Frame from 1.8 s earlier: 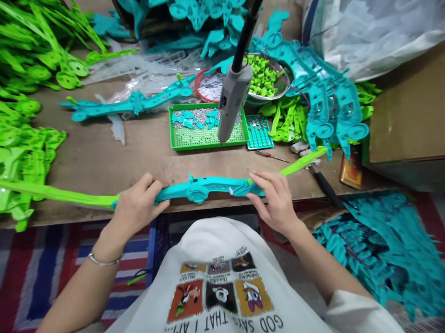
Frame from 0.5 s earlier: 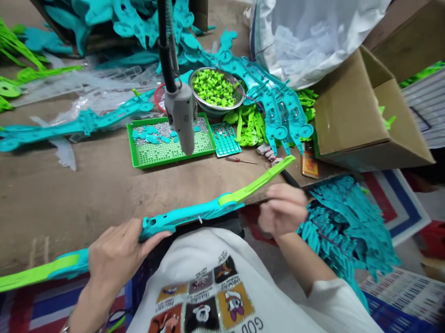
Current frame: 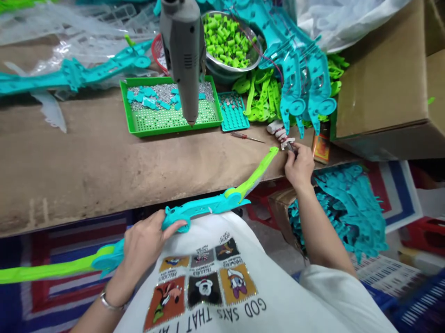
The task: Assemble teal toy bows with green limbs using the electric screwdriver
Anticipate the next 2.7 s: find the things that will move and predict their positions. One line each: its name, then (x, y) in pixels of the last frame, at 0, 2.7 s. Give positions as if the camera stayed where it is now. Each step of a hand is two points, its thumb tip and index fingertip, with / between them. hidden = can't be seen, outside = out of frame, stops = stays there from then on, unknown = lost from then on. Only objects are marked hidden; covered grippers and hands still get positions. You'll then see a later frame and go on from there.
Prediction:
assembled teal bow with green limbs: (177, 216) (205, 219)
hammer with cloth-wrapped head and black handle: (292, 150) (142, 195)
left hand: (178, 219)/(162, 225) (218, 216)/(202, 204)
right hand: (290, 153)/(290, 145) (149, 194)/(124, 194)

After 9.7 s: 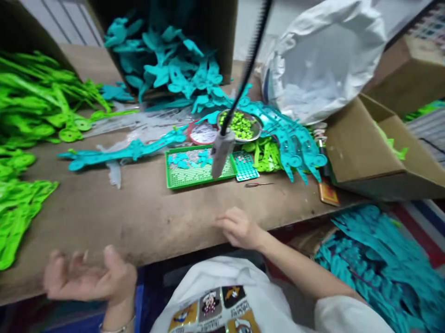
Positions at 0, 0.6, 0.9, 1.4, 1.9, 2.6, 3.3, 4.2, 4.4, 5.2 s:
teal bow half shell with LED wires: (282, 125) (275, 119) (282, 109) (294, 125) (296, 144) (289, 129) (350, 152) (202, 212) (201, 207) (201, 208)
left hand: (123, 251)/(62, 254) (187, 222)/(181, 214) (189, 222)/(186, 215) (198, 221)/(201, 214) (295, 174)/(322, 148) (270, 149)/(265, 148) (266, 203)/(266, 190) (192, 225)/(190, 206) (187, 220)/(187, 204) (190, 221)/(189, 205)
right hand: (225, 226)/(215, 228) (282, 141)/(290, 133) (299, 126)/(307, 117) (314, 152)/(322, 143) (317, 152)/(318, 138) (300, 143)/(302, 133) (337, 171)/(311, 164) (263, 221)/(256, 218) (259, 166)/(254, 164) (236, 161)/(231, 162)

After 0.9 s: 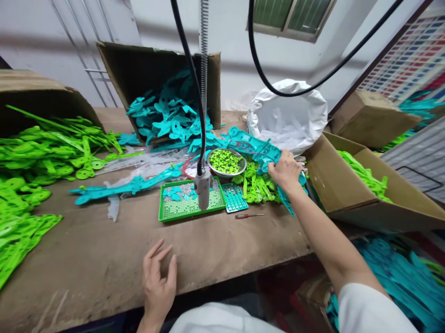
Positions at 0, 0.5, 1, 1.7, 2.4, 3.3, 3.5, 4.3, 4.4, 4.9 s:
teal bow half shell with LED wires: (257, 149) (269, 161) (272, 177) (263, 165) (289, 188) (188, 245) stops
left hand: (173, 256)/(171, 248) (182, 255)/(184, 247) (262, 205)/(275, 184) (250, 182)/(246, 181) (235, 234)/(235, 221) (177, 261)/(178, 239) (173, 255)/(175, 237) (175, 255)/(177, 238) (176, 256)/(177, 238) (174, 259)/(176, 240)
right hand: (274, 162)/(280, 154) (290, 184)/(297, 175) (293, 184)/(292, 172) (277, 176)/(278, 167) (293, 203)/(279, 196) (246, 255)/(241, 253) (244, 198)/(240, 195) (225, 193)/(221, 194) (225, 192)/(222, 194) (217, 221)/(213, 221)

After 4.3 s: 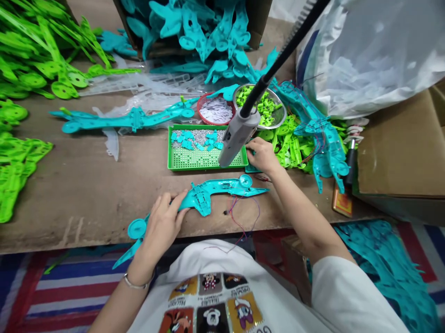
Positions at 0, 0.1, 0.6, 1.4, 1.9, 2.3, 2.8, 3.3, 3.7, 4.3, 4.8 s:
left hand: (186, 207)/(188, 190) (186, 207)/(188, 191) (186, 211)/(188, 194) (185, 212)/(187, 196) (184, 212)/(187, 196) (186, 214)/(188, 197) (186, 207)/(188, 192) (211, 223)/(213, 218) (223, 224)/(223, 222) (218, 217)/(225, 210) (234, 224)/(221, 202)
right hand: (247, 150)/(241, 150) (246, 149)/(241, 150) (236, 182)/(231, 180) (256, 156)/(248, 154) (243, 168)/(240, 167) (230, 186)/(225, 186) (230, 195)/(222, 181) (251, 207)/(246, 204) (232, 231)/(232, 220) (246, 212)/(249, 205) (243, 219)/(247, 203)

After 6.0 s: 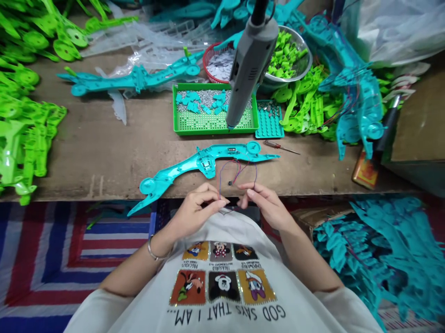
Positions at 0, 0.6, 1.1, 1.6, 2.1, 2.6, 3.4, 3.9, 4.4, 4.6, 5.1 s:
teal bow half shell with LED wires: (205, 161) (205, 161) (205, 161) (205, 161) (205, 161) (205, 161) (207, 161) (209, 162) (213, 165) stops
left hand: (225, 201)/(224, 207) (224, 184)/(220, 192) (170, 162)/(173, 164) (151, 175)/(153, 178) (202, 195)/(209, 196) (204, 174)/(207, 167) (201, 166)/(205, 166) (217, 177)/(193, 139) (218, 182)/(201, 146) (213, 176)/(204, 160) (201, 169)/(204, 172)
right hand: (247, 190)/(238, 188) (256, 180)/(251, 166) (293, 165)/(286, 164) (297, 160)/(290, 160) (253, 172)/(238, 150) (223, 170)/(214, 170) (215, 157)/(212, 161) (223, 152)/(224, 157) (220, 158)/(221, 163) (218, 160)/(219, 163) (217, 162)/(218, 167)

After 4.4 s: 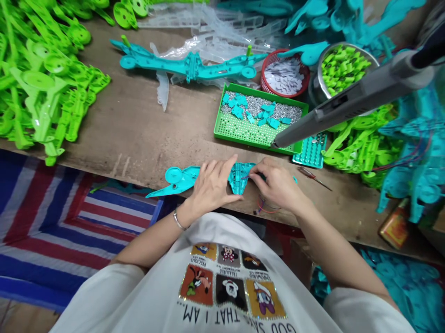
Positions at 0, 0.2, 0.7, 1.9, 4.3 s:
teal bow half shell with LED wires: (238, 176) (237, 174) (237, 177) (237, 177) (247, 174)
left hand: (241, 196)/(237, 156) (241, 191)/(236, 172) (229, 179)/(231, 183) (210, 178)/(211, 178) (146, 158)/(145, 158)
right hand: (252, 173)/(250, 177) (249, 174)/(247, 177) (247, 176)/(245, 181) (249, 181)/(247, 172) (265, 179)/(262, 181)

